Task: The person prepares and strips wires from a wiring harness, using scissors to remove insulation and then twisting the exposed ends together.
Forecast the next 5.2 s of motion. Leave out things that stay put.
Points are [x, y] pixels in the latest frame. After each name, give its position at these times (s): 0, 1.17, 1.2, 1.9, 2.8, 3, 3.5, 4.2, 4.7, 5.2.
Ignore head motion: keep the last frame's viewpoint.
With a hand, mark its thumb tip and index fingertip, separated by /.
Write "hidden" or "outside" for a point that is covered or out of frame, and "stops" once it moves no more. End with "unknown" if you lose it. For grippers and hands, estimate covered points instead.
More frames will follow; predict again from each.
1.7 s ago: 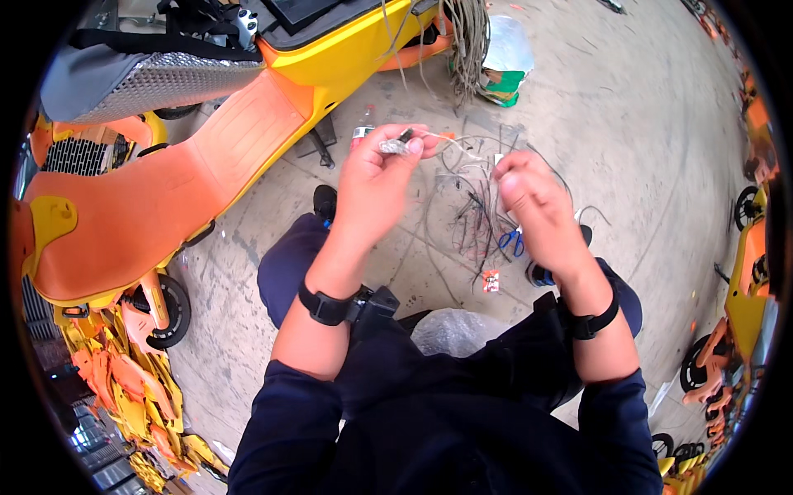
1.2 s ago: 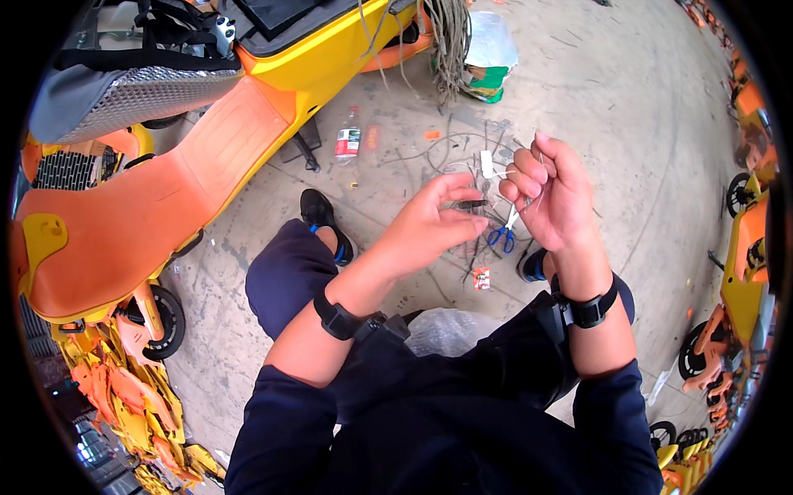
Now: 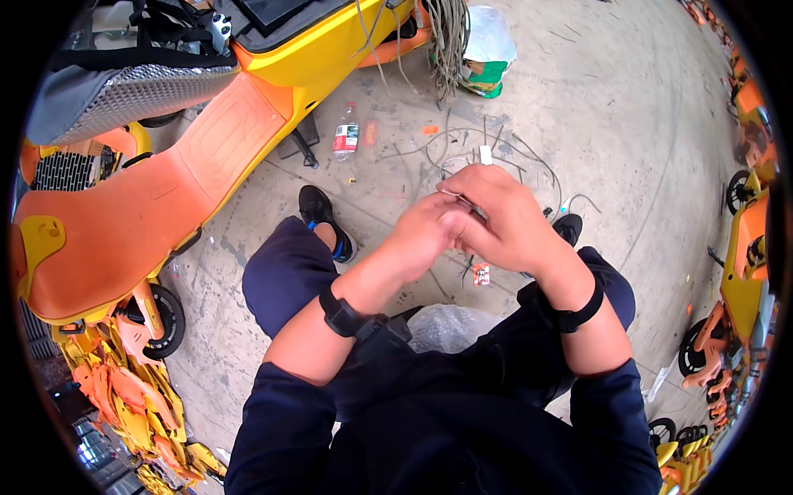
small black connector with thin wires: [468, 204] [485, 188] [484, 188] [454, 183] [447, 197] [444, 199] [460, 210] [467, 207] [460, 199] [462, 192]
left hand: [464, 206]/[483, 204] [471, 208]/[479, 173] [469, 206]/[477, 174] [444, 173]/[451, 179] [443, 175]/[453, 184] [444, 175]/[455, 188] [456, 181]/[479, 200] [463, 187]/[480, 206] [456, 183]/[471, 189] [458, 191]/[466, 199]
right hand: [456, 206]/[453, 186] [491, 161]/[464, 159] [490, 159]/[463, 160] [464, 193]/[454, 166] [468, 184]/[451, 171] [465, 187]/[451, 175] [472, 182]/[458, 169] [482, 173]/[468, 159] [474, 175]/[469, 160] [469, 202]/[463, 176]

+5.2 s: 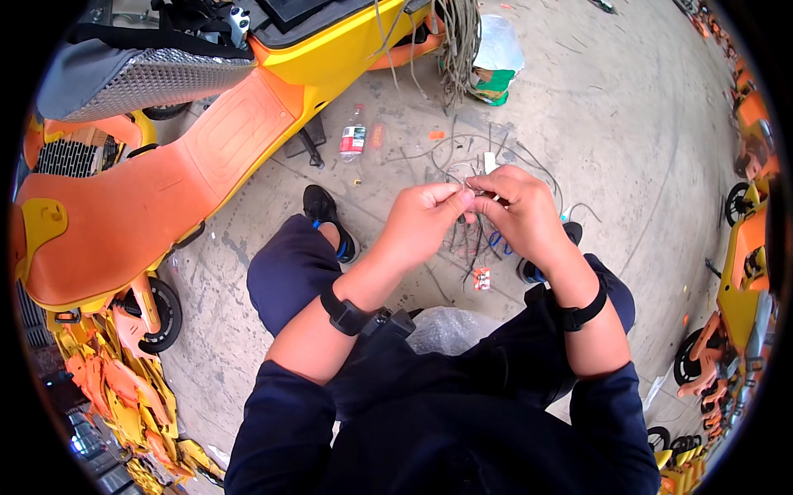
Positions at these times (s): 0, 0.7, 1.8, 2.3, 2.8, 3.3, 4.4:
left hand: [468, 194]/[474, 202] [456, 172]/[471, 188] [474, 196]/[469, 180] [457, 181]/[469, 177] [449, 174]/[457, 171] [458, 176]/[465, 174] [460, 186]/[462, 167]
right hand: [478, 205]/[472, 179] [468, 193]/[468, 180] [483, 179]/[474, 180] [478, 194]/[474, 182] [456, 212]/[464, 182] [470, 201]/[469, 177] [489, 189]/[484, 170]

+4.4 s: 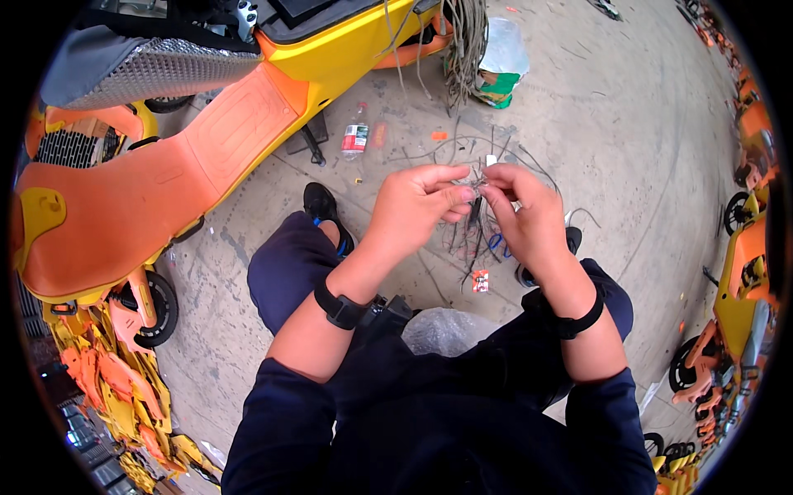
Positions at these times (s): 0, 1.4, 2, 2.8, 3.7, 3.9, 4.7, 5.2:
small black connector with thin wires: [477, 196] [503, 224] [494, 186] [486, 194] [519, 171] [504, 176] [503, 225] [505, 229]
left hand: [465, 188]/[466, 169] [481, 197]/[489, 178] [448, 155]/[477, 153] [434, 149]/[488, 169] [450, 162]/[476, 162] [473, 180]/[486, 162] [487, 226]/[499, 217] [492, 227]/[502, 222]
right hand: [493, 191]/[489, 172] [488, 187]/[478, 199] [492, 196]/[489, 183] [507, 188]/[495, 171] [537, 156]/[524, 152] [519, 179]/[522, 158] [498, 236]/[510, 215] [501, 234]/[512, 217]

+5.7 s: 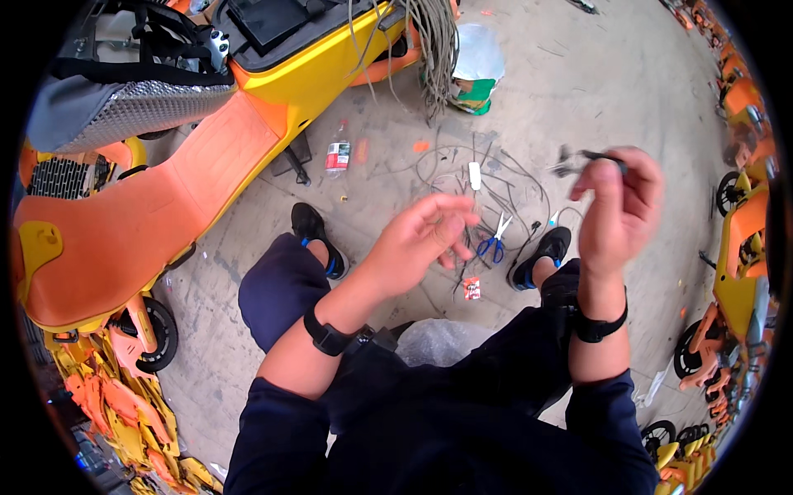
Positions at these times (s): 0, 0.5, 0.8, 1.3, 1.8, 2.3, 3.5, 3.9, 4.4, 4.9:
length of grey cable: hidden hidden hidden [422, 246] [422, 246] [395, 238] [394, 215] [398, 172] [426, 160] [425, 178]
left hand: [457, 217]/[471, 204] [482, 251]/[485, 241] [471, 269]/[466, 252] [435, 214]/[423, 203] [427, 215]/[418, 216] [393, 242]/[387, 244] [394, 202]/[393, 202] [401, 166]/[397, 160] [419, 160]/[417, 143] [414, 182]/[416, 162]
right hand: [598, 166]/[614, 151] [536, 100]/[549, 84] [554, 117]/[554, 105] [648, 159]/[630, 170] [668, 192]/[668, 169] [674, 236]/[675, 210] [594, 162]/[592, 142] [568, 173]/[571, 144] [499, 209]/[502, 193] [550, 193]/[552, 183]

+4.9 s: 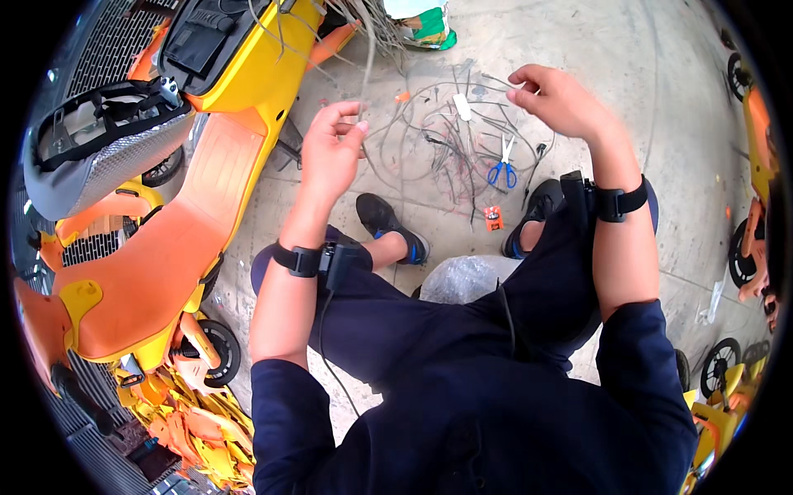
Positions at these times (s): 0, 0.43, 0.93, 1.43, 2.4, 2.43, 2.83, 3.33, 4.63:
length of grey cable: [362, 118] [453, 149] [456, 148] [461, 147] [487, 56] [482, 56] [398, 123] [399, 130] [379, 104]
left hand: [366, 127]/[361, 108] [448, 167]/[457, 152] [352, 109]/[354, 121] [347, 102]/[379, 120] [448, 200]/[449, 179] [443, 196]/[443, 173] [365, 115]/[367, 89] [373, 138]/[379, 106] [380, 111]/[391, 115]
right hand: [511, 91]/[515, 81] [493, 146]/[490, 126] [501, 111]/[506, 109] [470, 153]/[460, 143] [481, 54]/[466, 61] [477, 59]/[462, 65] [439, 154]/[429, 149] [446, 148]/[430, 138] [554, 13]/[480, 26]

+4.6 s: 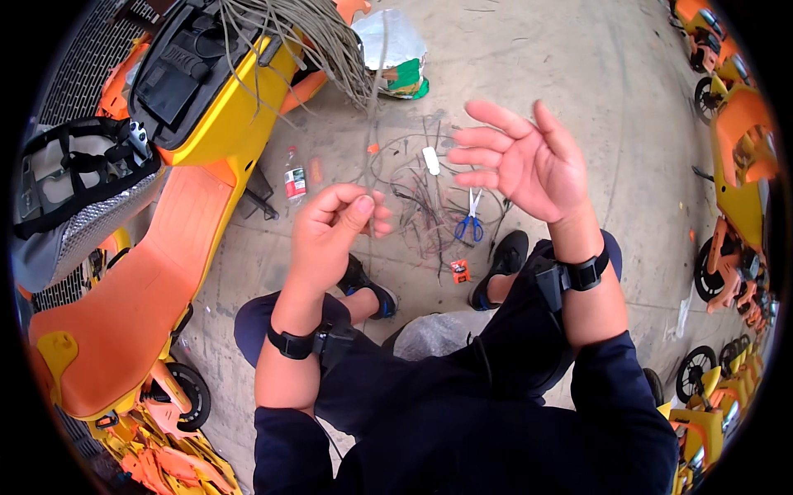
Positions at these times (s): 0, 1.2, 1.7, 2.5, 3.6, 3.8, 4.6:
length of grey cable: [369, 198] [341, 203] [317, 194] [334, 172] [320, 159] [291, 97] [346, 150]
blue-handled scissors: [471, 219] [472, 224] [469, 193] hidden [503, 158] [527, 155] hidden
left hand: [367, 198]/[377, 199] [346, 203]/[343, 206] [304, 168]/[311, 170] [320, 155]/[328, 155] [314, 155]/[327, 152] [282, 96]/[303, 96] [340, 152]/[352, 148]
right hand: [550, 97]/[474, 109] [467, 232]/[479, 228] [467, 195]/[469, 190] [470, 138]/[478, 135] [481, 154]/[465, 133] [506, 131]/[487, 129] [533, 353]/[529, 355]

